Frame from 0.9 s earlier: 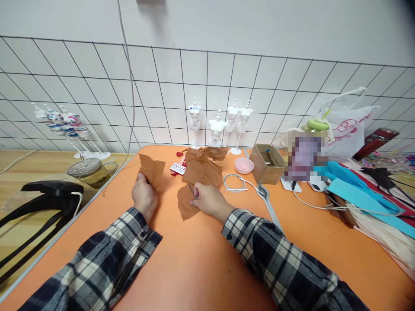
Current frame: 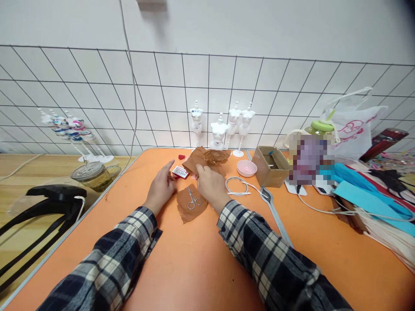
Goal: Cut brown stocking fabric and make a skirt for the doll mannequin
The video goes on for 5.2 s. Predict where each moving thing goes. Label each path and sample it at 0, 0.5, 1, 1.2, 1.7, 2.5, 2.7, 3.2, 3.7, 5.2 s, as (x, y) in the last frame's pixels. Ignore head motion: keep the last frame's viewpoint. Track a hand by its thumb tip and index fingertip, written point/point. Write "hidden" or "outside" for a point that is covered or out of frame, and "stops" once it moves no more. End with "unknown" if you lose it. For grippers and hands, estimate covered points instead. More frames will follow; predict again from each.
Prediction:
rectangular brown stocking fabric piece: hidden hidden hidden hidden hidden (218, 239) (220, 246) (217, 252) stops
crumpled heap of brown stocking fabric: (200, 162) (203, 164) (189, 167) (184, 167) stops
small red box with white label: (180, 173) (180, 172) (179, 174) (173, 170) stops
short white tape strip: hidden hidden hidden hidden hidden hidden hidden (224, 197) hidden (207, 184)
left hand: (171, 181)/(177, 166) (181, 176)/(179, 170) (177, 177)/(178, 172) (173, 173)/(172, 167) unknown
right hand: (200, 176)/(198, 172) (189, 177)/(194, 173) (181, 186)/(178, 184) (182, 188)/(183, 188) (198, 236)/(203, 205) (261, 187)/(257, 185) (257, 186)/(257, 185) (232, 194)/(227, 191) (225, 197)/(224, 196) (233, 196)/(227, 179)

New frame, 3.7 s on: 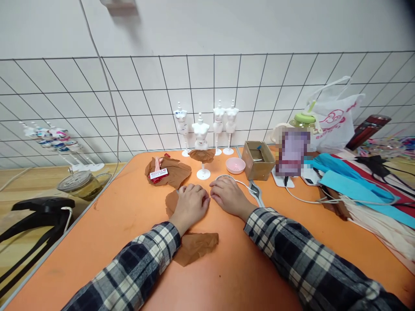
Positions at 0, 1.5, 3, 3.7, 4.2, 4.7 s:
coil of thin white tape: (224, 181) (219, 188) stops
short white tape strip: hidden (193, 186) (194, 195) (205, 200) (201, 199) (205, 199)
left hand: (209, 198)/(207, 200) (194, 186)/(192, 183) (200, 197)/(198, 203) (208, 207)/(213, 208) (206, 204)/(210, 206) (204, 208)/(210, 211)
right hand: (213, 196)/(212, 196) (220, 194)/(213, 178) (223, 188)/(223, 190) (209, 205)/(207, 203) (209, 207)/(202, 201) (209, 208)/(204, 201)

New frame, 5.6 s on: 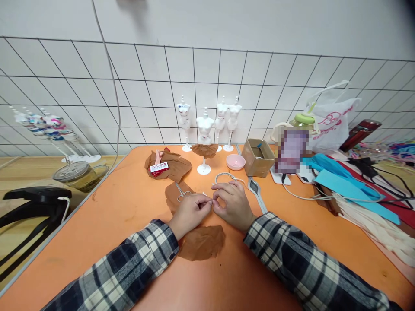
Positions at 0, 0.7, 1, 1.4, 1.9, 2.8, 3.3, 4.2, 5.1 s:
short white tape strip: (208, 197) (210, 192) (211, 192) (209, 192) (208, 195) (212, 196) (215, 192) (195, 184) hidden
left hand: (210, 203)/(214, 209) (212, 202)/(216, 204) (209, 201)/(212, 205) (208, 201)/(214, 206) (210, 201)/(214, 209) (210, 203)/(216, 206) (205, 198)/(208, 205) (188, 184)/(188, 186) (193, 185)/(192, 191)
right hand: (216, 200)/(215, 200) (215, 195)/(216, 198) (214, 197)/(213, 199) (214, 199)/(208, 196) (213, 200)/(212, 200) (215, 196)/(217, 201) (225, 185)/(225, 188) (231, 178)/(234, 179) (271, 152)/(268, 148)

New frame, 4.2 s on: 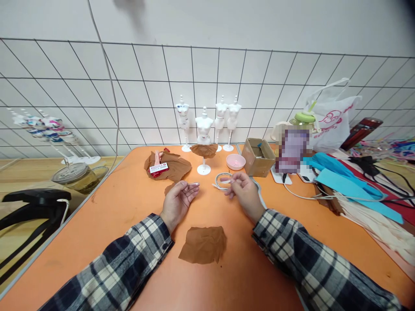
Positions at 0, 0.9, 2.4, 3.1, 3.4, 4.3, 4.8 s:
short white tape strip: (195, 185) hidden hidden (212, 198) (212, 195) (216, 203) hidden
left hand: (188, 184)/(187, 186) (193, 185)/(192, 192) (200, 192)/(200, 199) (208, 197)/(210, 205) (208, 196)/(212, 201) (211, 201)/(209, 207) (214, 201)/(213, 209)
right hand: (231, 178)/(234, 179) (271, 151)/(268, 148) (212, 200)/(208, 187) (216, 198)/(213, 199) (218, 195)/(217, 197) (225, 201)/(223, 205) (216, 204)/(212, 202)

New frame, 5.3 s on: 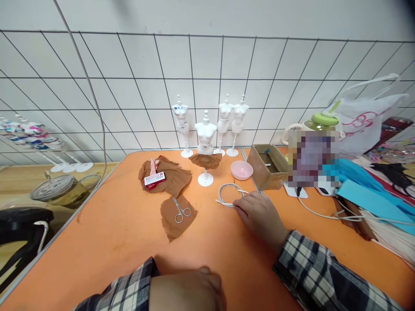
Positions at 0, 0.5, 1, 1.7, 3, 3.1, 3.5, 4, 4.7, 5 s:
rectangular brown stocking fabric piece: hidden (220, 303) (227, 285) (229, 288) (212, 242) (211, 244) (215, 237) (212, 232) stops
left hand: outside outside (224, 285)/(218, 279) (224, 286)/(225, 280) (201, 232)/(208, 218) (197, 231)/(205, 223) (213, 266)/(214, 231) (212, 254)/(210, 257) (209, 249)/(209, 254) (212, 252)/(210, 253)
right hand: (237, 206)/(236, 208) (237, 208)/(239, 212) (237, 206)/(238, 209) (238, 206)/(235, 207) (219, 257)/(216, 244) (219, 261)/(215, 241) (236, 238)/(233, 229) (228, 252)/(230, 251) (225, 245)/(224, 247) (224, 254)/(228, 256)

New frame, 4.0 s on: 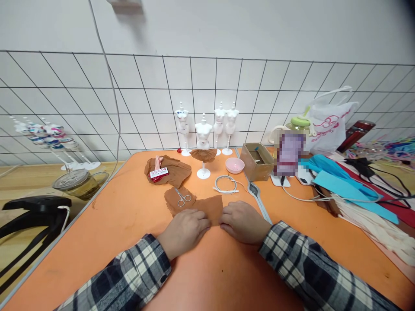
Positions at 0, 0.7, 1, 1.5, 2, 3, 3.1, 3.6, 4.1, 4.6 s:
rectangular brown stocking fabric piece: (209, 210) (209, 209) (209, 210) (210, 210) (211, 211) (212, 213) (212, 214) (213, 216) (213, 219) (212, 222)
left hand: (209, 226)/(207, 231) (206, 224)/(206, 229) (208, 225)/(207, 228) (206, 224)/(207, 228) (207, 223)/(207, 227) (207, 222)/(207, 225) (207, 222)/(206, 227) (207, 222)/(206, 225) (207, 222)/(206, 227) (207, 224)/(210, 222)

